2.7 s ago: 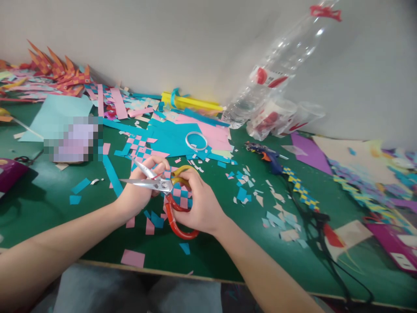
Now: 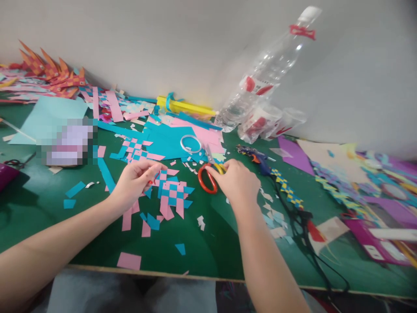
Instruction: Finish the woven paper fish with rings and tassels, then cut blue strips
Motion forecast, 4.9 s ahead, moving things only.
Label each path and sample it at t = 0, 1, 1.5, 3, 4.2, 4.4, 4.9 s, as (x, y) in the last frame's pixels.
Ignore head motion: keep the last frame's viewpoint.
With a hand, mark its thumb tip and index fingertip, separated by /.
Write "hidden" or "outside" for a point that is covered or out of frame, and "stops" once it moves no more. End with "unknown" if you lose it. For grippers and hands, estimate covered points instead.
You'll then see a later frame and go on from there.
left hand: (160, 164)/(164, 171) (158, 164)/(167, 164) (150, 160)/(157, 158) (169, 183)/(172, 183) (171, 184)/(171, 184) (169, 181)/(169, 181) (153, 158)/(156, 159)
right hand: (208, 166)/(223, 171) (184, 176)/(184, 181) (190, 168)/(197, 176) (194, 177)/(190, 192) (180, 183)/(177, 186) (182, 181)/(179, 184) (202, 162)/(200, 169)

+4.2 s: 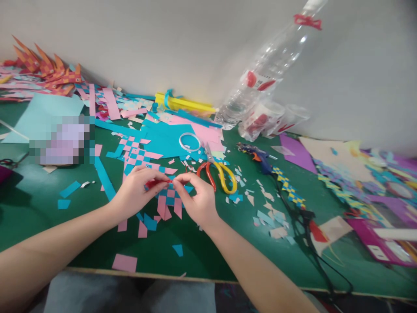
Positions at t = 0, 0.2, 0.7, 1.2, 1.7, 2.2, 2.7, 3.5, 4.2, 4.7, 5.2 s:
thin white tape roll: (190, 142) (190, 142) (190, 142) (190, 142) (188, 141) (182, 141) (169, 160) (170, 164) (173, 166) (172, 168) (174, 164)
red tassel: (152, 183) (150, 182) (139, 176) (133, 168) (128, 180) (129, 195) (143, 190) stops
left hand: (167, 183)/(168, 184) (166, 180)/(166, 180) (148, 157)/(152, 157) (138, 146)/(139, 137) (135, 148)/(142, 147) (148, 152)/(154, 159) (156, 164)/(160, 163) (162, 173)/(158, 167) (158, 173)/(157, 175) (158, 172)/(159, 173) (158, 171)/(162, 170)
right hand: (176, 183)/(174, 185) (179, 180)/(176, 183) (200, 160)/(198, 168) (188, 154)/(187, 149) (189, 147)/(187, 149) (182, 151)/(179, 152) (173, 172)/(170, 172) (169, 181)/(166, 180) (169, 181)/(165, 184) (169, 181)/(166, 180) (173, 176)/(170, 176)

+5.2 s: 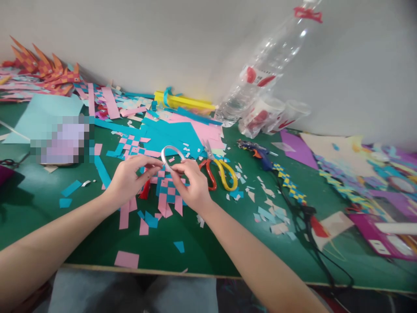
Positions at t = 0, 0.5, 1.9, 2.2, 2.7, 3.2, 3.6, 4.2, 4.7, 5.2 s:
thin white tape roll: (173, 161) (162, 165) (156, 161) (158, 162) (156, 168) (155, 162) (151, 159) (120, 134) (122, 141) (122, 143)
left hand: (158, 169)/(162, 168) (160, 172)/(163, 172) (162, 177)/(161, 176) (164, 179)/(163, 179) (161, 177)/(163, 179) (161, 178)/(160, 181) (154, 165)/(156, 169) (128, 142)/(128, 144) (132, 147)/(134, 140) (151, 159)/(158, 153)
right hand: (173, 174)/(171, 174) (176, 175)/(170, 174) (170, 178)/(169, 181) (170, 179)/(171, 178) (166, 180)/(165, 183) (167, 179)/(165, 182) (175, 180)/(167, 186) (196, 160)/(198, 138) (189, 170)/(180, 152) (181, 166)/(189, 140)

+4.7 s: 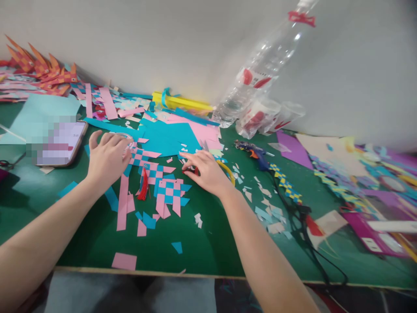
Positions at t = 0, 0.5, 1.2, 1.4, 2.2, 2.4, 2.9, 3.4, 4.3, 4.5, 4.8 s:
red tassel: (143, 186) (143, 186) (143, 186) (143, 186) (143, 191) (143, 192) (143, 195) (146, 182) stops
small white piece of tape: hidden (190, 143) (177, 157) (179, 156) (177, 155) (175, 158) (179, 155) hidden hidden hidden hidden
left hand: (129, 147)/(132, 141) (149, 159)/(156, 154) (169, 181)/(166, 191) (168, 180)/(163, 189) (168, 185)/(161, 192) (168, 187)/(159, 195) (164, 182)/(157, 191) (166, 184)/(159, 192) (158, 179)/(158, 184) stops
right hand: (187, 171)/(178, 153) (179, 167)/(187, 141) (171, 176)/(178, 156) (169, 178)/(179, 154) (169, 184)/(177, 153) (168, 185)/(174, 157) (169, 186)/(178, 156) (166, 182)/(170, 167) (166, 179)/(165, 178) stops

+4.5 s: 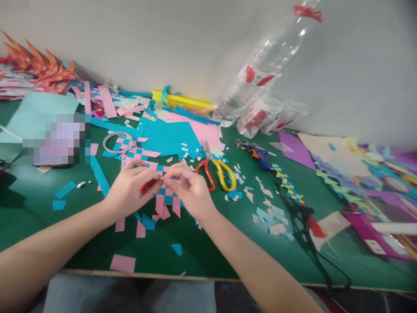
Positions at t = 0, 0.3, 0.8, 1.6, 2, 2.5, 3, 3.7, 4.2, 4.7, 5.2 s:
red tassel: (147, 185) (146, 185) (144, 190) (142, 193) (142, 193) (142, 194) (142, 196) (143, 191) (144, 190) (145, 182) (144, 184)
left hand: (159, 180)/(157, 184) (159, 179)/(158, 184) (160, 174)/(164, 177) (164, 179)/(164, 176) (165, 178)/(164, 175) (164, 180)/(166, 178) (164, 181)/(166, 178) (166, 179)/(166, 174) (165, 177)/(163, 172) (162, 181)/(160, 178) (161, 182)/(155, 185)
right hand: (164, 181)/(164, 180) (165, 179)/(164, 179) (168, 178)/(167, 178) (168, 181)/(165, 183) (175, 177)/(172, 178) (168, 179)/(166, 182) (171, 178)/(169, 181) (173, 177)/(171, 180) (169, 180)/(168, 182) (168, 179)/(167, 180) (167, 179)/(166, 178)

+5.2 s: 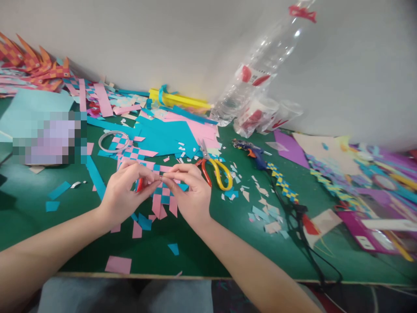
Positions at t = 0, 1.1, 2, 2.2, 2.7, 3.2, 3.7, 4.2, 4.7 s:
left hand: (157, 182)/(151, 185) (157, 178)/(154, 175) (160, 189)/(172, 186) (162, 196)/(174, 189) (157, 173)/(161, 169) (161, 178)/(158, 182) stops
right hand: (163, 178)/(162, 177) (164, 178)/(161, 178) (173, 173)/(169, 172) (178, 171)/(173, 171) (170, 177)/(170, 180) (164, 181)/(164, 180) (162, 180)/(163, 180) stops

